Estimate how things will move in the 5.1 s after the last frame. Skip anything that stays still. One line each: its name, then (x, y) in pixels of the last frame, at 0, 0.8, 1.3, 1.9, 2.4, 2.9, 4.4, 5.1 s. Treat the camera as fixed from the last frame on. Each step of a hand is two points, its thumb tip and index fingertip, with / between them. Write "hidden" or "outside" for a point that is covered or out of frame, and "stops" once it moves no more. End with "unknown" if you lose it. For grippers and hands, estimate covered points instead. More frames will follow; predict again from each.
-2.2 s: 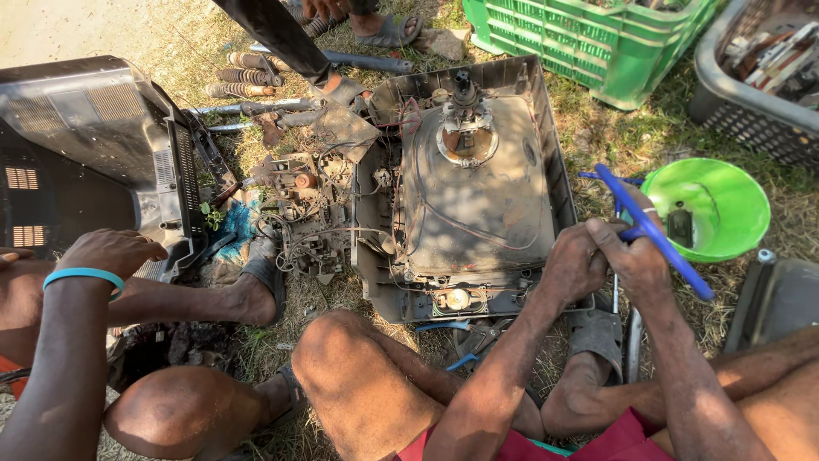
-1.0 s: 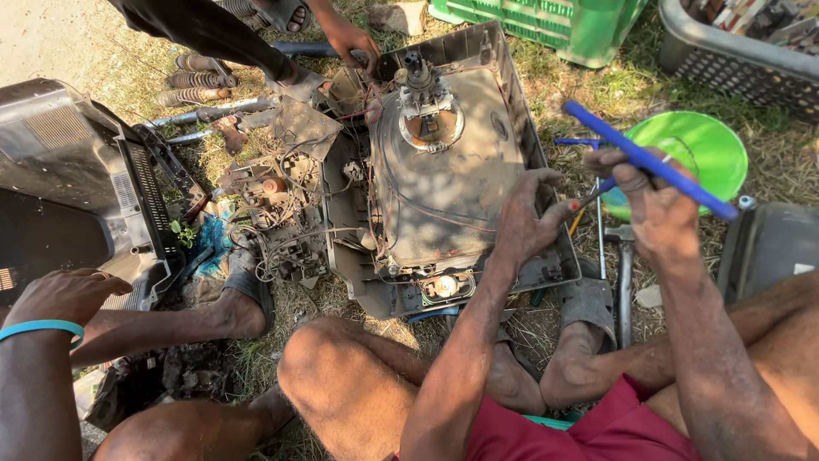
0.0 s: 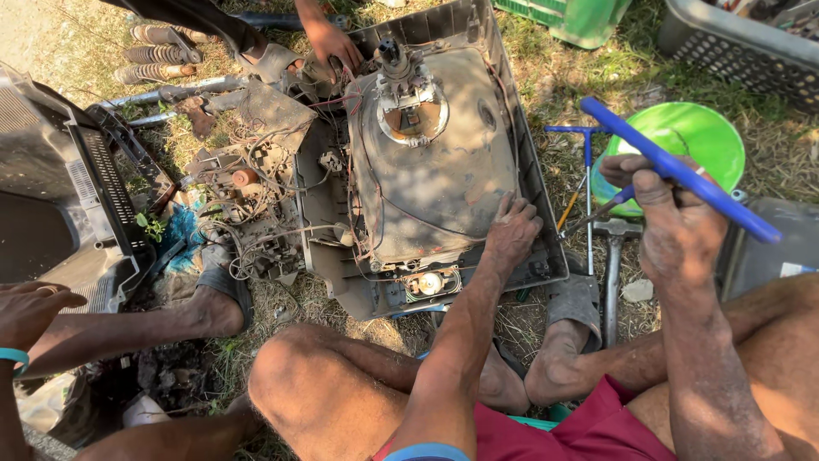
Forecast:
blue T-handle socket wrench: (662, 170) (620, 183) (573, 182) (590, 184) (602, 181) (600, 193) (544, 170) (514, 210)
left hand: (530, 230)/(536, 227) (522, 230)/(539, 221) (546, 222)/(549, 208) (555, 214)/(554, 214) (558, 218)/(558, 210) (558, 222)/(547, 214) (561, 190)/(543, 193) (515, 210)/(523, 197)
right hand: (640, 174)/(630, 166) (600, 188)/(598, 181) (555, 200)/(553, 185) (545, 203)/(555, 178) (554, 204)/(563, 185) (550, 211)/(565, 184) (571, 217)/(571, 203) (516, 236)/(530, 205)

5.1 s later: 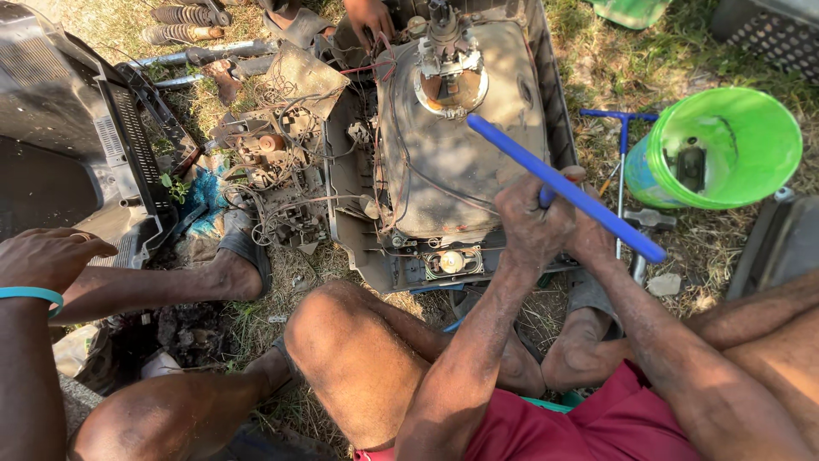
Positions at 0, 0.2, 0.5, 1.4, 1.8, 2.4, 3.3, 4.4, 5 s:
blue T-handle socket wrench: (555, 187) (553, 190) (551, 194) (532, 217) (522, 212) (542, 195) (319, 201) (333, 217) (309, 207)
left hand: (565, 183)/(575, 169) (565, 182)/(571, 175) (561, 189)/(565, 180) (546, 200)/(549, 222) (545, 202)/(549, 216) (555, 201)/(550, 196) (353, 211)/(348, 187) (363, 229)/(362, 221) (360, 221)/(347, 204)
right hand: (549, 217)/(566, 186) (551, 228)/(570, 193) (551, 216)/(570, 186) (559, 224)/(565, 200) (563, 212)/(567, 203) (585, 176)/(554, 166) (323, 242)/(280, 204) (278, 247)/(294, 255) (269, 238)/(265, 202)

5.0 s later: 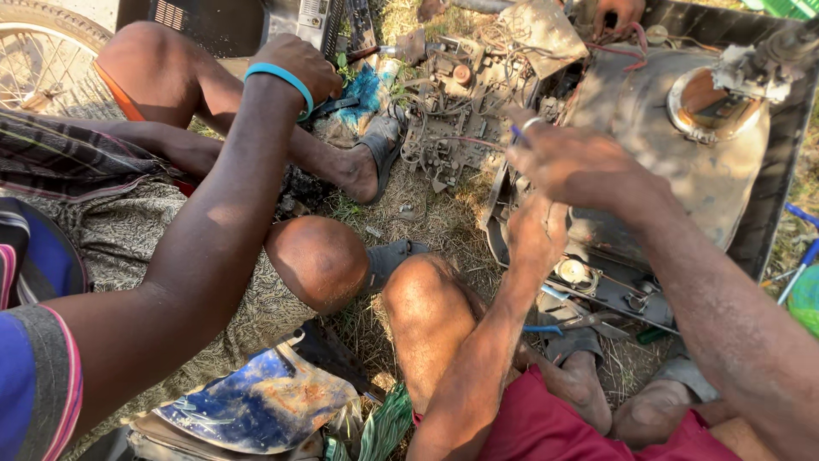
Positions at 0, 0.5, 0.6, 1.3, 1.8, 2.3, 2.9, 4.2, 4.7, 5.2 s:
blue T-handle socket wrench: (537, 160) (562, 151) (562, 156) (578, 197) (566, 165) (554, 187) (563, 181) (559, 180) (588, 194) (570, 176)
left hand: (563, 197)/(557, 176) (556, 186)/(551, 168) (555, 187)/(557, 168) (553, 205)/(568, 181) (555, 189)/(553, 166) (587, 202)/(537, 167) (569, 194)/(541, 186) (563, 197)/(556, 188) (572, 209)/(575, 195) (570, 206)/(558, 172)
right hand: (511, 167)/(507, 134) (557, 164)/(569, 150) (573, 156)/(580, 148) (546, 214)/(566, 167) (575, 223)/(571, 175) (582, 221)/(582, 192) (584, 219)/(584, 186) (578, 212)/(582, 176) (566, 204)/(579, 181) (564, 188)/(566, 175)

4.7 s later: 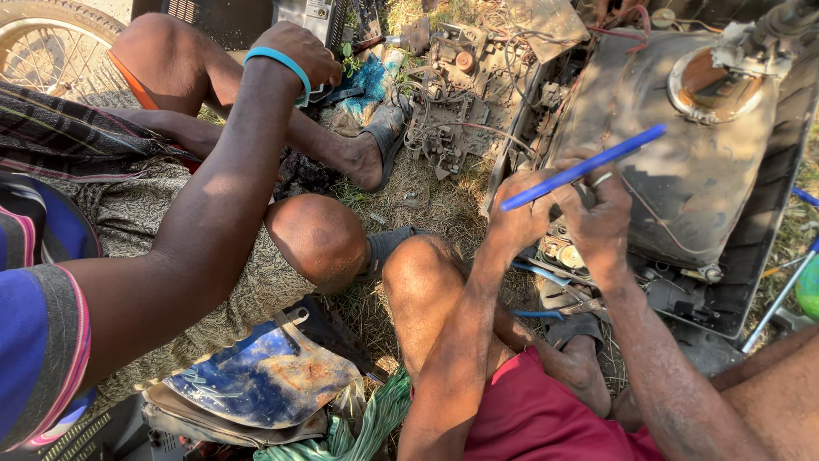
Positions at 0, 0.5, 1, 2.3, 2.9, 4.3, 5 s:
blue T-handle socket wrench: (578, 172) (562, 155) (540, 172) (569, 141) (585, 138) (591, 157) (562, 171)
left hand: (564, 188)/(567, 174) (563, 185)/(550, 152) (555, 178)/(544, 165) (552, 175)/(545, 132) (568, 176)/(558, 135) (551, 173)/(557, 142) (569, 172)/(565, 126)
right hand: (556, 182)/(569, 159) (556, 167)/(557, 154) (562, 181)/(573, 145) (567, 164)/(574, 127) (579, 163)/(595, 125) (557, 169)/(564, 151) (559, 187)/(570, 140)

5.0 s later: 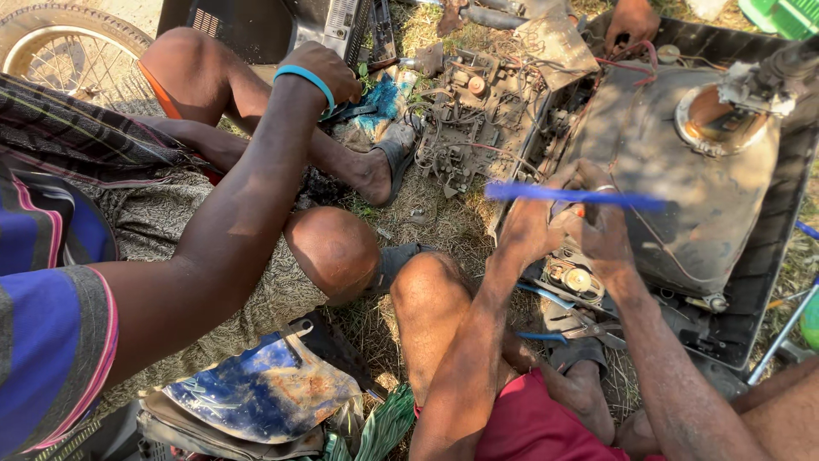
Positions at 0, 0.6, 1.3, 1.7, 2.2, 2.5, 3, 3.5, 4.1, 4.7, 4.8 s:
blue T-handle socket wrench: (572, 197) (519, 158) (506, 143) (535, 189) (514, 123) (592, 184) (644, 246) (631, 237) (568, 185) (597, 197) (642, 212)
left hand: (579, 199)/(576, 154) (340, 100)/(353, 100) (339, 98)/(352, 104) (339, 100)/(354, 103) (342, 100)/(353, 103) (339, 101)/(354, 103) (342, 108)/(353, 110) (629, 236)/(644, 227) (558, 206)/(566, 197) (591, 202)/(596, 191) (621, 217)/(626, 197)
right hand: (568, 213)/(580, 167) (574, 233)/(570, 215) (583, 261)/(544, 257) (602, 254)/(546, 253) (595, 286)/(592, 258) (616, 272)/(612, 252) (632, 269)/(631, 255) (643, 269)/(637, 259) (606, 236)/(598, 222) (636, 209)/(617, 195) (686, 208)/(650, 191)

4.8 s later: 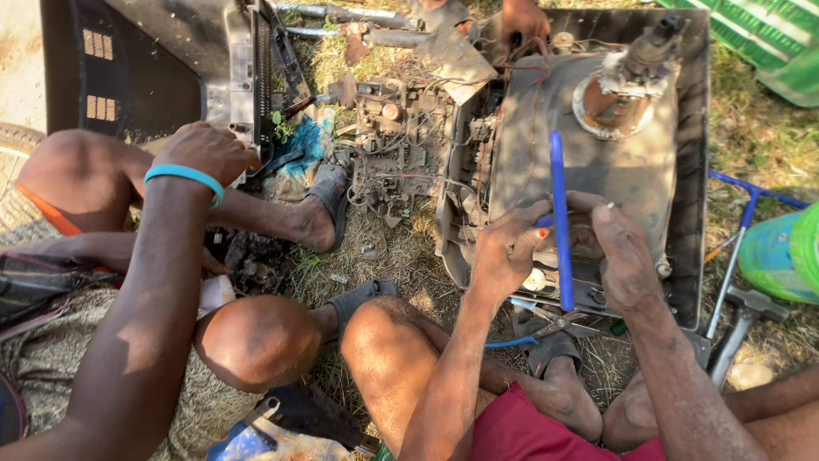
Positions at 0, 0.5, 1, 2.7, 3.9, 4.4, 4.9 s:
blue T-handle socket wrench: (558, 220) (666, 213) outside hidden hidden outside outside
left hand: (542, 227)/(542, 206) (643, 239)/(658, 202) outside (707, 11)/(702, 14) outside outside outside
right hand: (592, 215)/(559, 200) (669, 226)/(677, 204) outside unknown

